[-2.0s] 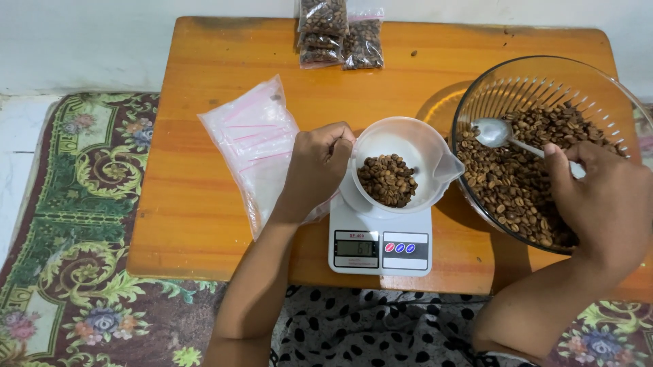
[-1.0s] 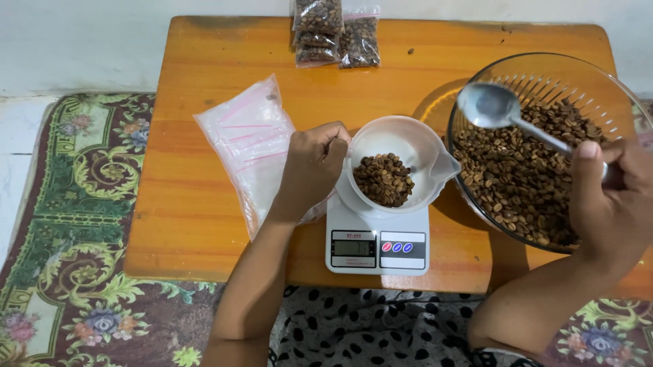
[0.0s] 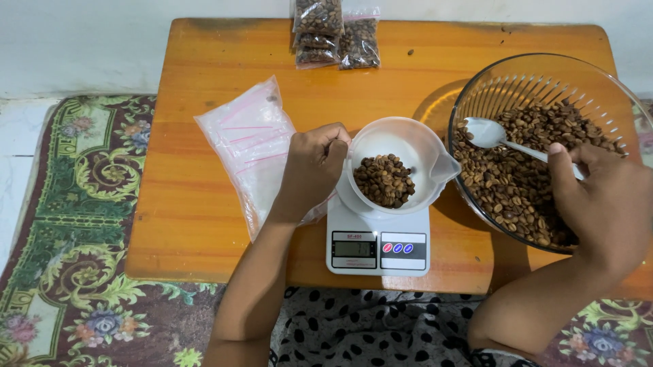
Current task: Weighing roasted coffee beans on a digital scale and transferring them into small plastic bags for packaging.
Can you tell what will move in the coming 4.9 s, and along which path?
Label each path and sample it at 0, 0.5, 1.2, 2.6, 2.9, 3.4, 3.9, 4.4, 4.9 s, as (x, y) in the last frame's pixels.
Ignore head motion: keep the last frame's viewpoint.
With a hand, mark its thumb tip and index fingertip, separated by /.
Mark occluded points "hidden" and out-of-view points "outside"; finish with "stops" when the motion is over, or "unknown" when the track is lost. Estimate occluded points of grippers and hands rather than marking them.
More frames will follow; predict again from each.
metal spoon: (514, 146) (526, 131) (518, 144) (541, 132) (517, 146) (515, 145) (521, 144) (513, 136) (519, 144)
right hand: (566, 146)/(579, 161) (583, 140)/(586, 175) (558, 148)/(574, 162) (578, 140)/(592, 160) (560, 147)/(576, 162) (560, 146)/(574, 157) (569, 149)/(582, 163) (571, 149)/(576, 176) (560, 148)/(573, 163)

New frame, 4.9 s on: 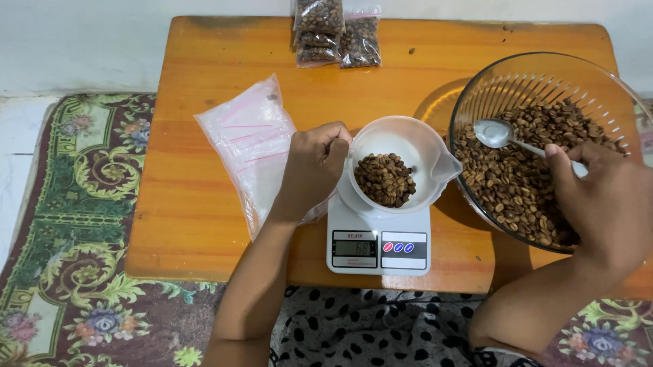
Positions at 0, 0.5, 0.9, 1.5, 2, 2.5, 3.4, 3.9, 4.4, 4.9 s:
metal spoon: (521, 144) (514, 147) (519, 149) (539, 137) (519, 146) (519, 148) (530, 147) (517, 149) (527, 143) (526, 133)
right hand: (562, 148)/(575, 163) (564, 145)/(575, 163) (578, 152)/(578, 184) (580, 144)/(592, 163) (562, 146)/(576, 163) (572, 151)/(581, 175) (571, 149)/(590, 161) (562, 148)/(578, 161) (577, 147)/(586, 167) (588, 146)/(582, 172)

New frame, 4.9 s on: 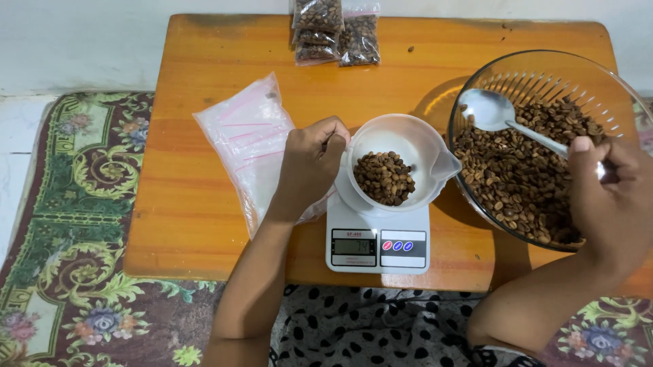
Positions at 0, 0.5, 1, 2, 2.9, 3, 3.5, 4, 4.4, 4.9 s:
metal spoon: (524, 131) (537, 132) (518, 144) (508, 142) (533, 150) stops
small clear zip bag: hidden hidden hidden hidden hidden hidden hidden hidden (290, 214) (400, 101)
left hand: (340, 138)/(346, 151) (342, 133)/(343, 152) (342, 133)/(343, 152) (339, 130)/(342, 149) (285, 194)/(270, 177) (303, 219)/(276, 190) (263, 212)/(263, 214) (278, 226)/(282, 211) (298, 229)/(287, 221) (361, 133)/(357, 110)
right hand: (587, 144)/(580, 170) (578, 139)/(593, 156) (560, 145)/(577, 157) (569, 151)/(577, 178) unknown

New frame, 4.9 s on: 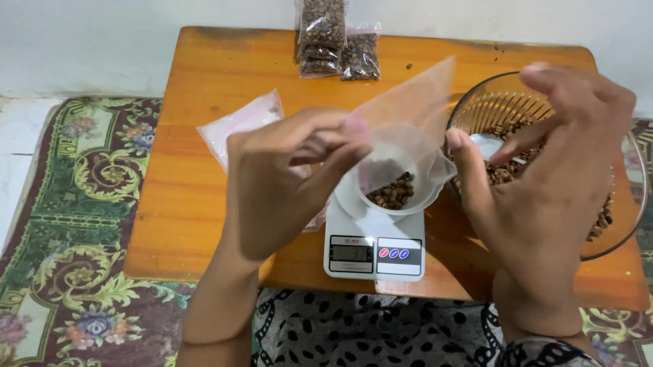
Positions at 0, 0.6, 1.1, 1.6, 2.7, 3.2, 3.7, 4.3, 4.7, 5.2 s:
translucent plastic measuring cup: (396, 170) (396, 170) (396, 170) (396, 170) (396, 170) (367, 165) (355, 115) (378, 131) (399, 158) (388, 117)
small clear zip bag: (403, 117) (424, 97) (429, 98) (426, 133) (467, 111) (488, 93) (424, 142) (413, 152) (412, 165) (409, 175)
left hand: (366, 145)/(363, 125) (452, 143)/(429, 127) (436, 137)/(443, 135) (383, 133)/(393, 90) (366, 177)/(357, 128) (339, 148)/(341, 127) (308, 75)/(306, 56) (396, 23)/(403, 13) (454, 13)/(462, 15) unknown
right hand: (452, 125)/(517, 83) (426, 170)/(434, 122) (445, 151)/(446, 118) (458, 180)/(432, 154) (507, 118)/(517, 103) (527, 100)/(537, 85) (452, 146)/(446, 147) (429, 156)/(440, 158) (432, 154)/(440, 153) (436, 154)/(441, 149)

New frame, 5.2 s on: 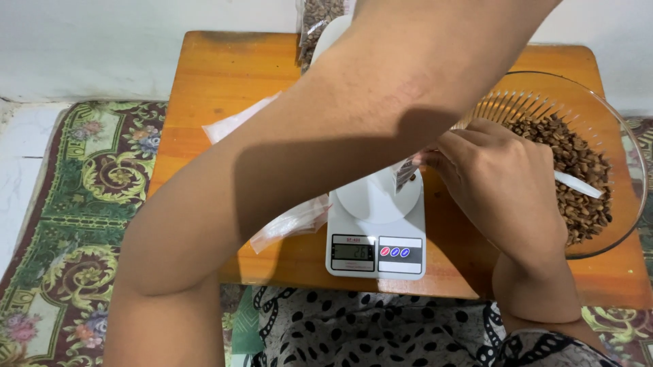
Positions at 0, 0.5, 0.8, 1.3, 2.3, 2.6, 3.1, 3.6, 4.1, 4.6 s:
translucent plastic measuring cup: (380, 109) (371, 74) (366, 58) (401, 85) (364, 64) (365, 56) (370, 166) (392, 201) stops
small clear zip bag: (406, 171) hidden hidden hidden hidden (437, 123) (513, 93) (455, 136) (460, 118) (464, 134)
right hand: (434, 150)/(439, 144) (451, 145)/(466, 142) (454, 149)/(464, 150) (454, 132)/(464, 130) (462, 142)/(472, 139) (481, 116)/(486, 106) (586, 74)/(587, 70) (508, 101)/(520, 100) (541, 111)/(528, 60) (509, 112)/(501, 102)

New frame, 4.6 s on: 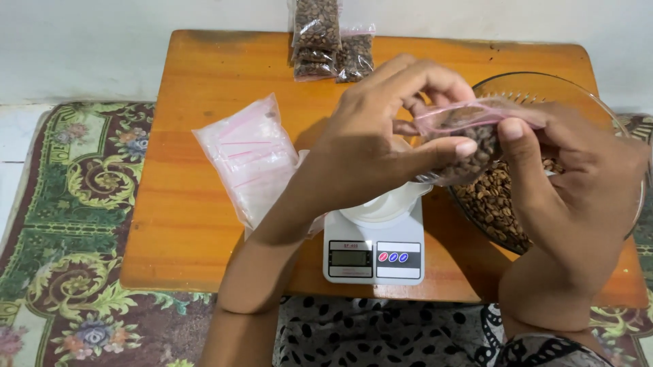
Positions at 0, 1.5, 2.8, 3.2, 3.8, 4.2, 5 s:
small clear zip bag: (464, 141) (479, 148) (478, 147) (476, 150) (479, 148) (479, 149) (456, 154)
left hand: (473, 151)/(462, 108) (444, 130)/(442, 123) (453, 134)/(455, 128) (458, 130)/(459, 128) (466, 138)/(460, 130) (469, 142)/(465, 136) (473, 138)/(471, 143)
right hand: (509, 119)/(500, 108) (521, 121)/(527, 112) (518, 115)/(520, 122) (504, 121)/(506, 125) (515, 109)/(528, 115) (508, 115)/(521, 120) (489, 128)/(503, 118)

